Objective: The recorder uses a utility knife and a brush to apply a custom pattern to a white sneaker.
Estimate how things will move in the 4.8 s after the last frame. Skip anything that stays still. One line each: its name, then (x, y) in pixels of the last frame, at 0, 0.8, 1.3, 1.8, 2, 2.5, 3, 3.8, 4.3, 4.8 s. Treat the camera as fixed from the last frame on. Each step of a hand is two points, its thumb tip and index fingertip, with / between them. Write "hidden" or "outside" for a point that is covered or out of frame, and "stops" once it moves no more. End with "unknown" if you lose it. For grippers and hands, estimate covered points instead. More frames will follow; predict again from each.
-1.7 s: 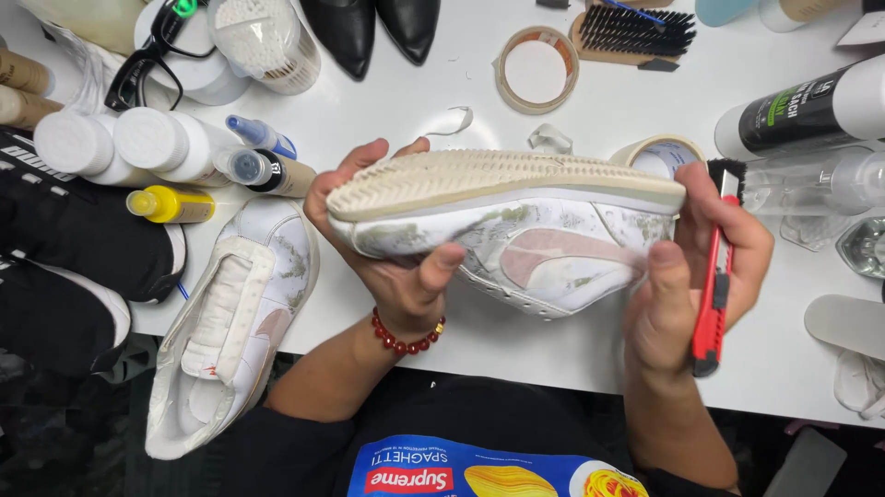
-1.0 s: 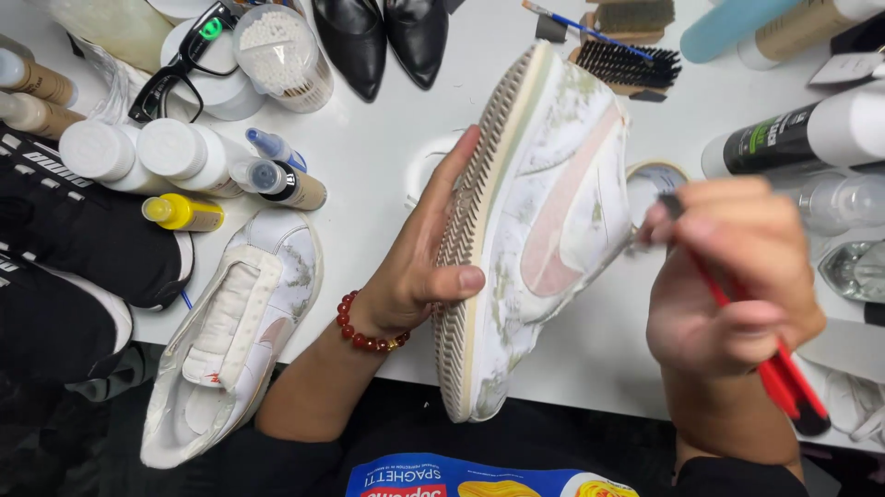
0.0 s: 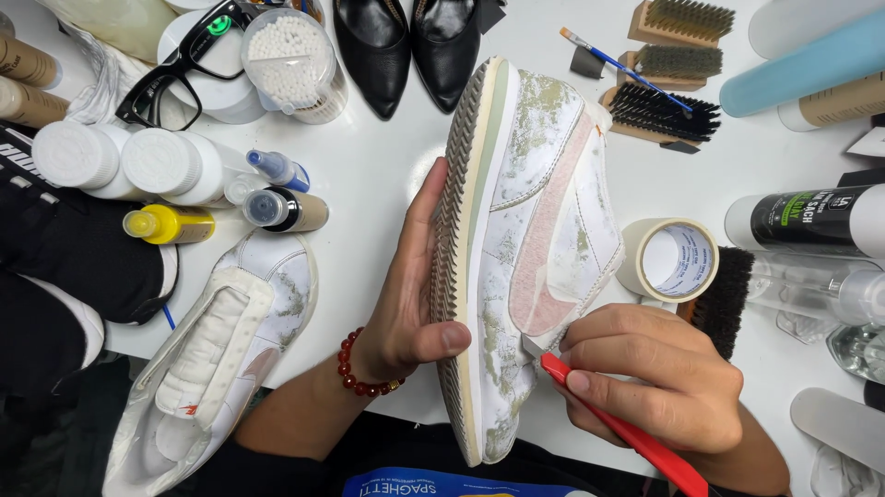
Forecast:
worn white sneaker with pink swoosh: (527, 253) (532, 262) (533, 261) (537, 263) (538, 265) (539, 271) (541, 277) (537, 282) (541, 286) (542, 290)
red utility knife: (622, 425) (645, 437) (648, 433) (645, 439) stops
left hand: (461, 334)/(441, 167) (455, 336)/(454, 176) (457, 339)/(453, 178) (455, 338)/(461, 179) (455, 341)/(463, 180) (453, 339)/(468, 184) (453, 338)/(476, 188) (448, 335)/(481, 193) (451, 339)/(484, 197) (453, 337)/(489, 202)
right hand: (548, 376)/(575, 366) (564, 382)/(598, 383) (559, 392)/(586, 379) (564, 394)/(600, 390) (563, 402)/(596, 392) (565, 405)/(605, 403) (576, 411)/(613, 405) (570, 416)/(604, 402) (570, 408)/(608, 403) (576, 411)/(613, 406)

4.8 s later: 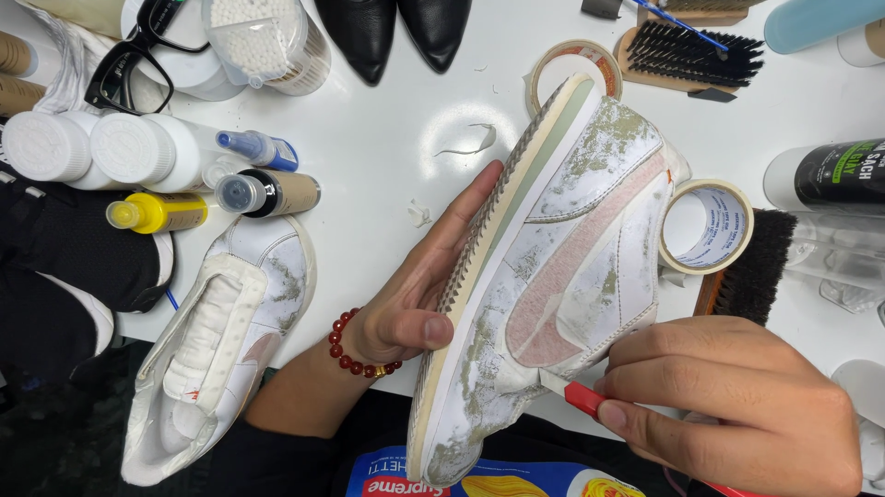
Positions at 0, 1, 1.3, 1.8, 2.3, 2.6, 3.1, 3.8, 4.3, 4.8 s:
worn white sneaker with pink swoosh: (548, 273) (504, 241) (474, 239) (511, 263) (511, 265) (507, 265) (486, 257) (449, 265) (452, 269) (454, 273)
red utility knife: (664, 449) (779, 451) (745, 439) (723, 442) (720, 440) (761, 432) (753, 427) (701, 447) (695, 444) (681, 457)
left hand: (447, 330)/(491, 175) (477, 319)/(486, 195) (469, 315)/(462, 200) (487, 338)/(456, 195) (492, 341)/(453, 196) (458, 311)/(471, 190) (443, 285)/(485, 194) (458, 337)/(497, 253) (459, 340)/(502, 256) (457, 340)/(501, 262)
right hand: (579, 411)/(621, 408) (706, 385)/(749, 352) (623, 350)/(656, 338) (609, 353)/(636, 351) (609, 350)/(635, 347) (650, 342)/(676, 335) (654, 358)/(667, 340) (608, 372)/(644, 364) (605, 378)/(644, 359) (597, 381)/(639, 368)

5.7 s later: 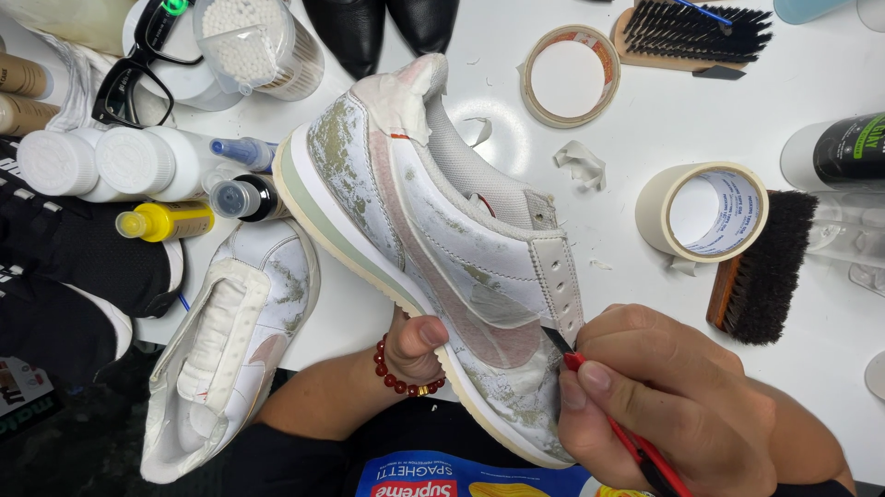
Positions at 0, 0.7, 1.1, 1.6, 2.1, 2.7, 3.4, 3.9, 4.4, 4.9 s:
worn white sneaker with pink swoosh: (440, 266) (443, 266) (442, 266) (439, 264) (429, 263) (419, 263) (398, 267) (396, 268) (395, 257) (450, 270)
red utility knife: (629, 435) (623, 438) (620, 438) (616, 443) (619, 442) (621, 431) (606, 431) (601, 435) (608, 440) (727, 414)
left hand: (438, 326)/(488, 262) (438, 324)/(486, 249) (438, 325)/(485, 255) (436, 323)/(484, 254) (436, 327)/(479, 256) (440, 337)/(470, 256) (441, 348)/(486, 298) (434, 346)/(488, 297) (429, 340)/(472, 275) (439, 333)/(495, 245)
right hand: (555, 362)/(592, 363) (550, 365)/(593, 373) (548, 373)/(595, 379) (544, 387)/(584, 385) (549, 390)/(586, 375) (551, 373)/(584, 364) (541, 378)/(576, 371) (537, 373)/(573, 375) (545, 376)/(581, 376) (626, 350)/(656, 323)

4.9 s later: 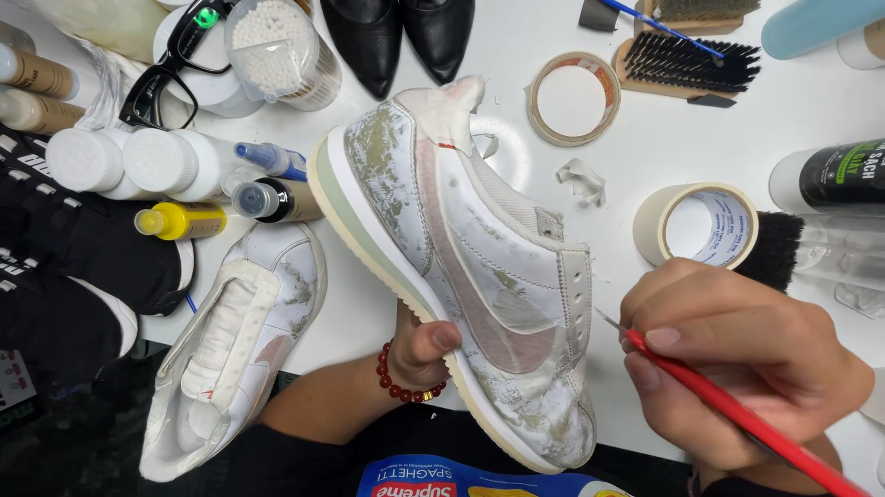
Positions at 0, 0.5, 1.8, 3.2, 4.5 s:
worn white sneaker with pink swoosh: (462, 273) (505, 287) (423, 250) (412, 257) (417, 251)
red utility knife: (733, 410) (742, 388) (607, 429) (584, 433) (599, 426)
left hand: (451, 333)/(505, 253) (442, 302)/(488, 196) (465, 346)/(444, 250) (472, 360)/(457, 312) (465, 346)/(458, 266)
right hand: (635, 351)/(666, 323) (626, 355)/(645, 339) (548, 362)/(578, 362) (545, 378)/(572, 393) (554, 353)/(578, 368)

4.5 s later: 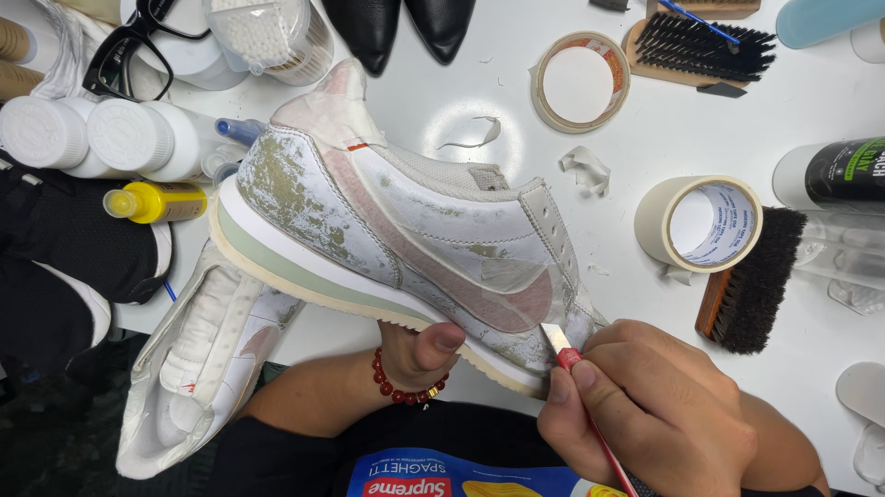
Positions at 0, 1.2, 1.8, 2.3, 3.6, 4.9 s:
worn white sneaker with pink swoosh: (407, 237) (434, 254) (519, 272) (532, 280) (546, 274) (552, 278)
red utility knife: (600, 425) (724, 414) (738, 416) (752, 378) (724, 427) (722, 432)
left hand: (456, 337)/(449, 253) (447, 328)/(463, 238) (464, 321)/(458, 185) (458, 291)/(487, 192) (469, 308)/(495, 195) (480, 307)/(501, 200)
right hand: (553, 348)/(578, 365) (664, 365)/(693, 343) (624, 350)/(645, 337) (631, 349)/(651, 337) (618, 393)/(613, 363) (634, 417)/(626, 382)

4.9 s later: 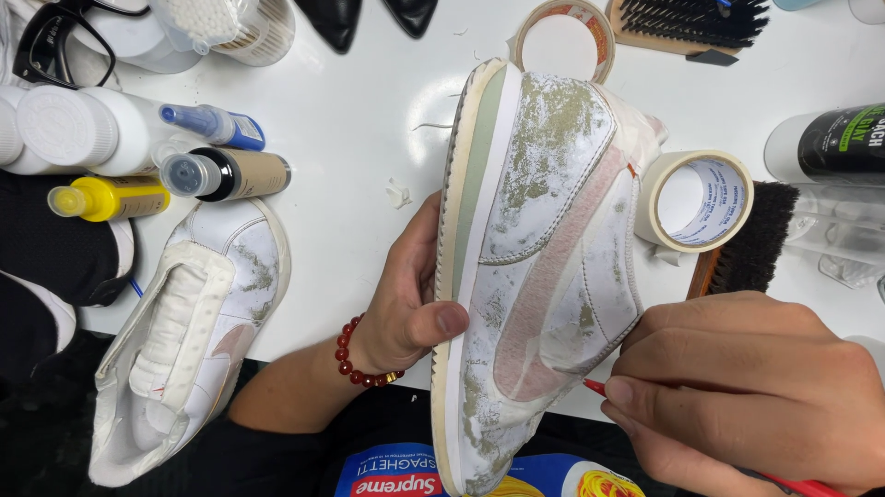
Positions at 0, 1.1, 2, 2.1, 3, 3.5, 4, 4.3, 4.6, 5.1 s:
worn white sneaker with pink swoosh: (539, 273) (543, 276) (541, 285) (540, 285) (537, 289) (535, 276) (531, 267) (527, 268) (516, 268) (493, 257)
red utility knife: (719, 450) (700, 446) (699, 447) (699, 447) (706, 441) (671, 459) (641, 461) (648, 460) (655, 460) (655, 439)
left hand: (460, 312)/(485, 185) (460, 319)/(485, 191) (460, 319)/(498, 199) (460, 318)/(497, 198) (455, 324)/(497, 208) (452, 344)/(463, 197) (445, 348)/(457, 189) (443, 346)/(454, 192) (440, 338)/(447, 188) (436, 339)/(423, 183)
right hand: (625, 429)/(617, 394) (595, 419)/(622, 410) (604, 415)/(631, 414) (602, 415)/(630, 413) (600, 433)/(648, 438) (586, 427)/(623, 423) (576, 430)/(609, 422) (585, 422)/(602, 416) (579, 406)/(605, 399) (579, 380)/(598, 368)

